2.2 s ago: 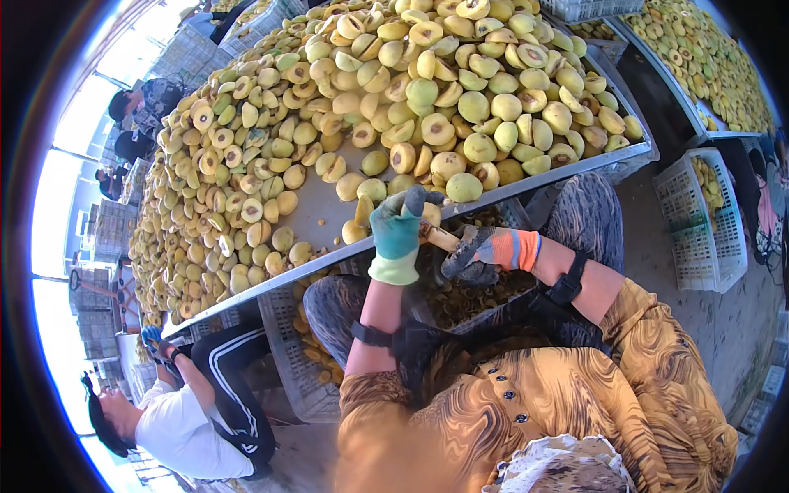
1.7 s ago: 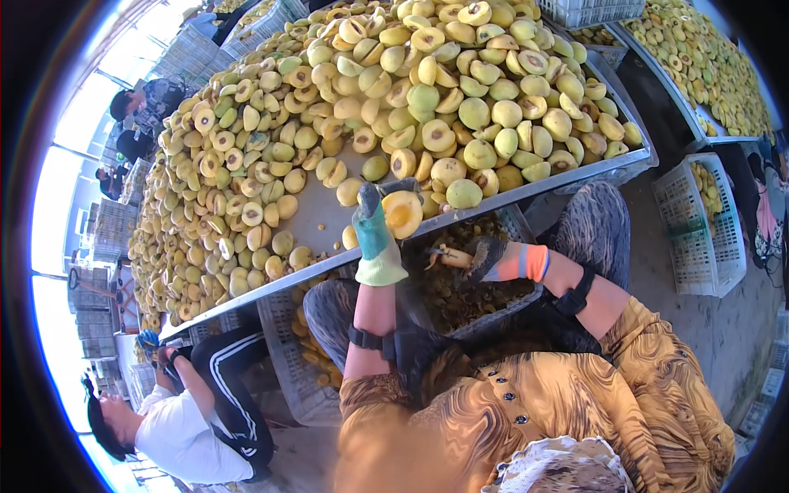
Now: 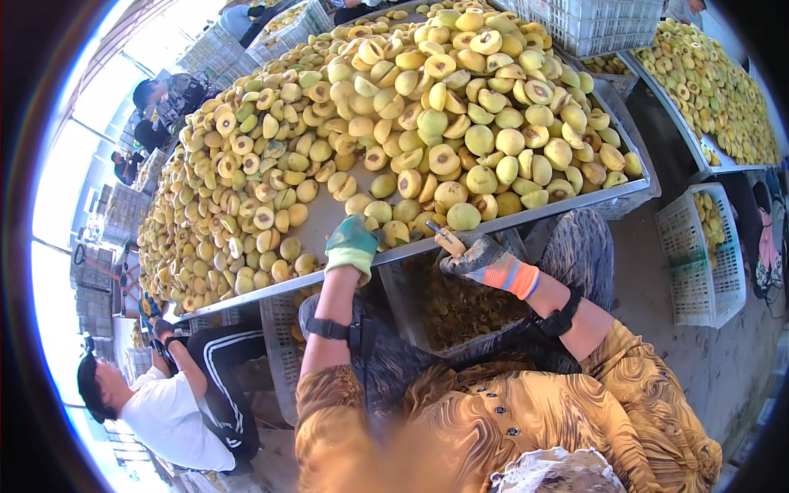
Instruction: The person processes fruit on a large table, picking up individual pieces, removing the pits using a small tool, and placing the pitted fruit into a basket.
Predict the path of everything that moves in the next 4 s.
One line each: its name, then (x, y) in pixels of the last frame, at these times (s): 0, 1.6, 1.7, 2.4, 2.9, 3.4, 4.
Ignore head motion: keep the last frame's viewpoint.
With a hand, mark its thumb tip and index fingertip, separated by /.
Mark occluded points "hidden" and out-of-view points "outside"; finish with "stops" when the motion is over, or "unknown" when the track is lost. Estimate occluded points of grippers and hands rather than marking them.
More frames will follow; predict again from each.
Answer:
wooden-handled pitting tool: (448, 240) (434, 227) (432, 206) (213, 91) (162, 98) (421, 196) (442, 221)
yellow peach half: hidden (397, 227) (408, 231) (392, 232) (402, 225) (378, 211) (423, 211)
left hand: (376, 228)/(362, 221) (379, 209)/(399, 204) (383, 211)/(402, 203) (376, 208)/(397, 198) (377, 204)/(388, 196) (347, 196)/(365, 183) (401, 185)/(419, 179)
right hand: (442, 259)/(435, 243) (435, 245)/(425, 227) (429, 225)/(416, 206) (217, 126)/(220, 108) (161, 132)/(190, 132) (409, 225)/(399, 205) (435, 244)/(433, 232)

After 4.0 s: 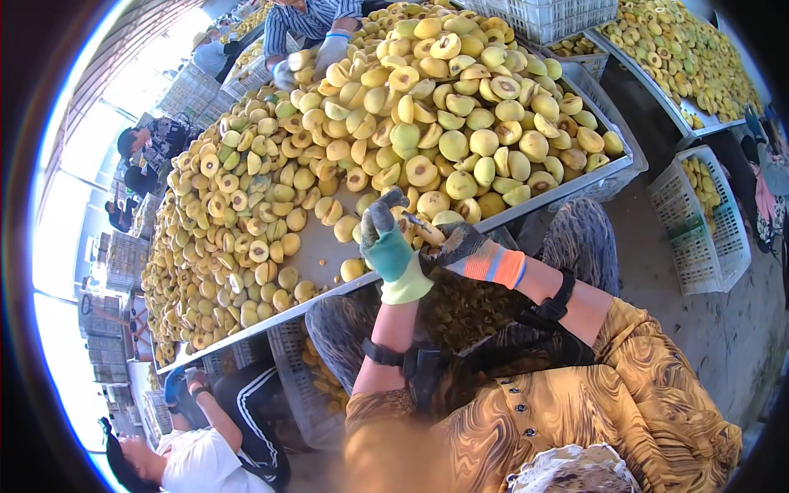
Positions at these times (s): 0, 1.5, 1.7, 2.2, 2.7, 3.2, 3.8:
wooden-handled pitting tool: (425, 230) (430, 270) (435, 267) (437, 280) (439, 276) (432, 274) (409, 287)
yellow peach half: (402, 224) hidden hidden (420, 269) (320, 235) (306, 293) (326, 319)
left hand: (377, 203)/(395, 193) (407, 234)/(402, 243) (419, 230)/(414, 240) (427, 238)/(441, 250) (295, 210)/(305, 194) (271, 283)/(299, 260) (299, 305)/(311, 293)
right hand: (421, 254)/(418, 242) (435, 288)/(419, 283) (439, 283)/(428, 278) (453, 304)/(453, 318) (448, 293)/(436, 278) (436, 290)/(434, 281) (409, 308)/(399, 298)

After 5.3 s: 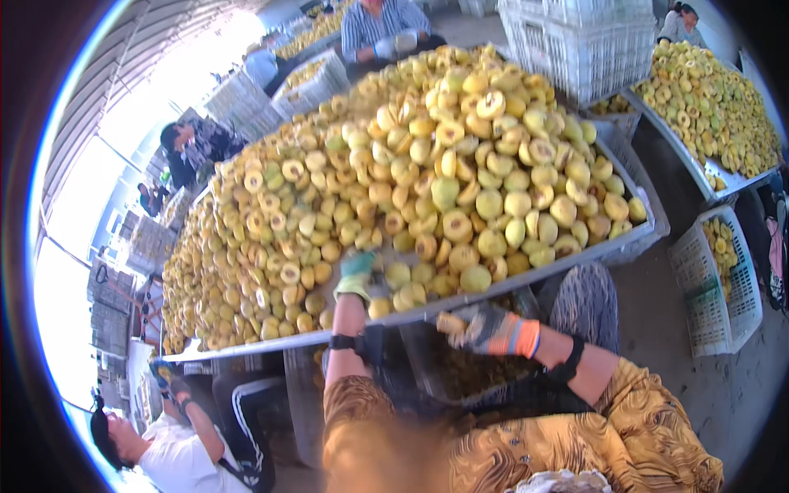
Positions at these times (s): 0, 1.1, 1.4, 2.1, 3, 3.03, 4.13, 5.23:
wooden-handled pitting tool: (450, 324) (466, 294) (464, 295) (461, 308) (460, 310) (460, 312) (454, 290) (457, 292)
yellow peach half: hidden hidden hidden hidden hidden hidden (422, 279) (444, 289)
left hand: (408, 239)/(403, 233) (434, 270)/(440, 262) (436, 271)/(441, 265) (432, 264)/(452, 268) (327, 349)/(299, 329) (323, 356)/(297, 338) (408, 260)/(429, 255) (434, 265)/(445, 263)
right hand: (469, 320)/(463, 309) (462, 314)/(458, 297) (464, 312)/(464, 296) (465, 316)/(458, 336) (460, 327)/(457, 318) (458, 328)/(457, 316) (451, 308)/(449, 296) (465, 316)/(463, 305)

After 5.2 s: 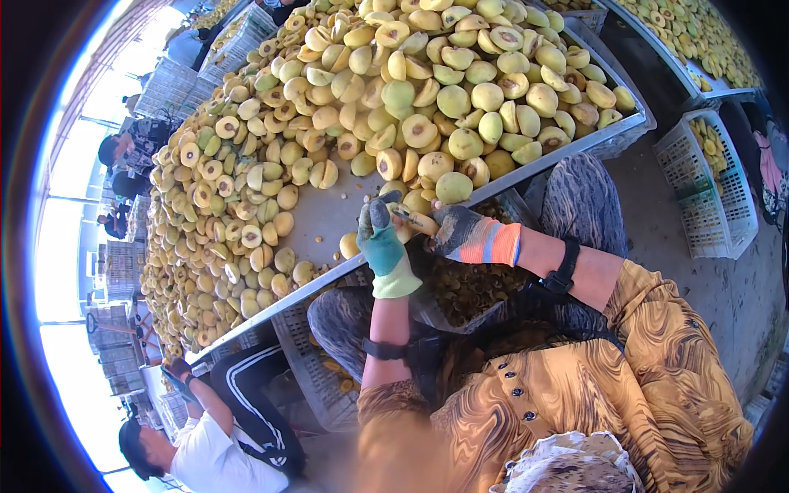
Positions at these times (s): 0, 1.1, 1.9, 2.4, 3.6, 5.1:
wooden-handled pitting tool: (417, 221) (443, 260) (449, 260) (435, 240) (437, 239) (444, 183)
yellow peach half: (399, 223) (409, 246) (322, 292) hidden hidden hidden
yellow peach half: hidden hidden hidden (252, 235) (343, 213) (423, 206)
left hand: (379, 200)/(392, 193) (423, 232)/(419, 225) (326, 263)/(321, 253) (270, 242)/(256, 237) (334, 199)/(341, 181) (422, 211)/(412, 183)
right hand: (434, 246)/(429, 233) (452, 284)/(451, 294) (460, 282)/(447, 278) (437, 252)/(421, 242) (457, 248)/(453, 236) (436, 210)/(420, 180)

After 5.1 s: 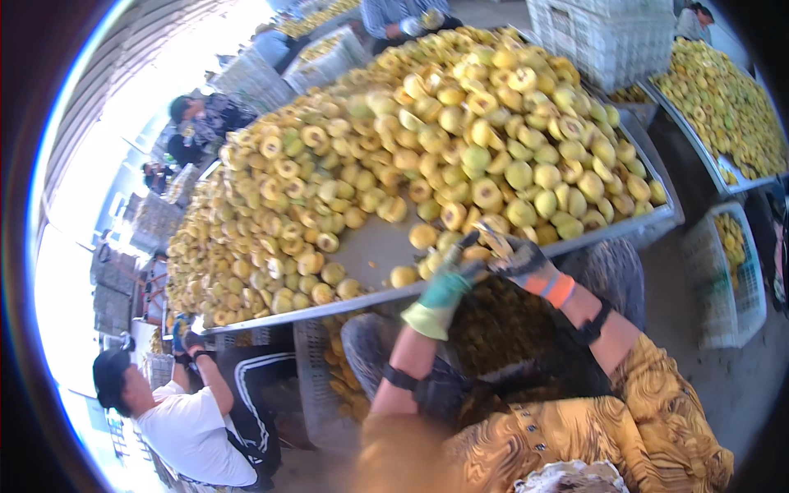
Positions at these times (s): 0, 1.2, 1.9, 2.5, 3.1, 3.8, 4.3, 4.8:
wooden-handled pitting tool: (496, 242) (469, 292) (472, 293) (490, 251) (472, 280) (471, 295) (477, 299) (481, 307)
yellow peach half: (475, 258) (459, 267) (448, 276) (466, 267) (449, 279) (457, 282) (465, 282) (435, 304)
left hand: (474, 261)/(468, 236) (457, 247)/(457, 242) (463, 271)/(464, 263) (445, 258)/(448, 238) (429, 253)/(447, 248) (442, 250)/(452, 256) (465, 258)/(465, 263) (431, 276)/(431, 277)
right hand: (485, 263)/(477, 235) (470, 308)/(470, 301) (465, 318)/(476, 320) (481, 266)/(472, 271) (466, 295)/(462, 279) (472, 316)/(470, 307) (478, 321)/(470, 325) (489, 335)/(480, 342)

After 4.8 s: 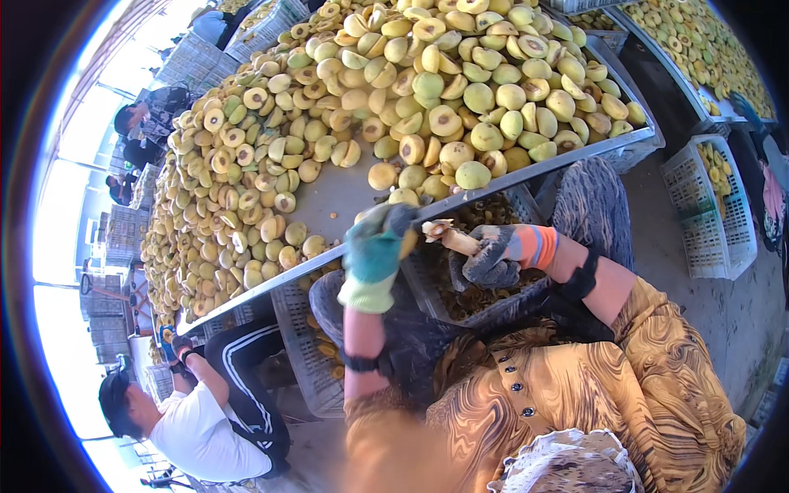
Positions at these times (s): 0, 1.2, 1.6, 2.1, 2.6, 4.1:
wooden-handled pitting tool: (457, 240) (451, 201) (448, 201) (451, 208) (454, 202) (458, 246)
yellow peach half: (382, 176) (382, 169) (418, 196) (427, 197) (431, 198) hidden
left hand: (397, 212)/(398, 214) (357, 163)/(382, 155) (394, 174)/(417, 166) (416, 173)/(422, 170) (415, 172)/(426, 165) (303, 265)/(279, 258)
right hand: (469, 271)/(461, 280) (454, 201)/(443, 198) (444, 216)/(441, 201) (461, 222)/(456, 200) (453, 220)/(450, 197) (470, 259)/(471, 248)

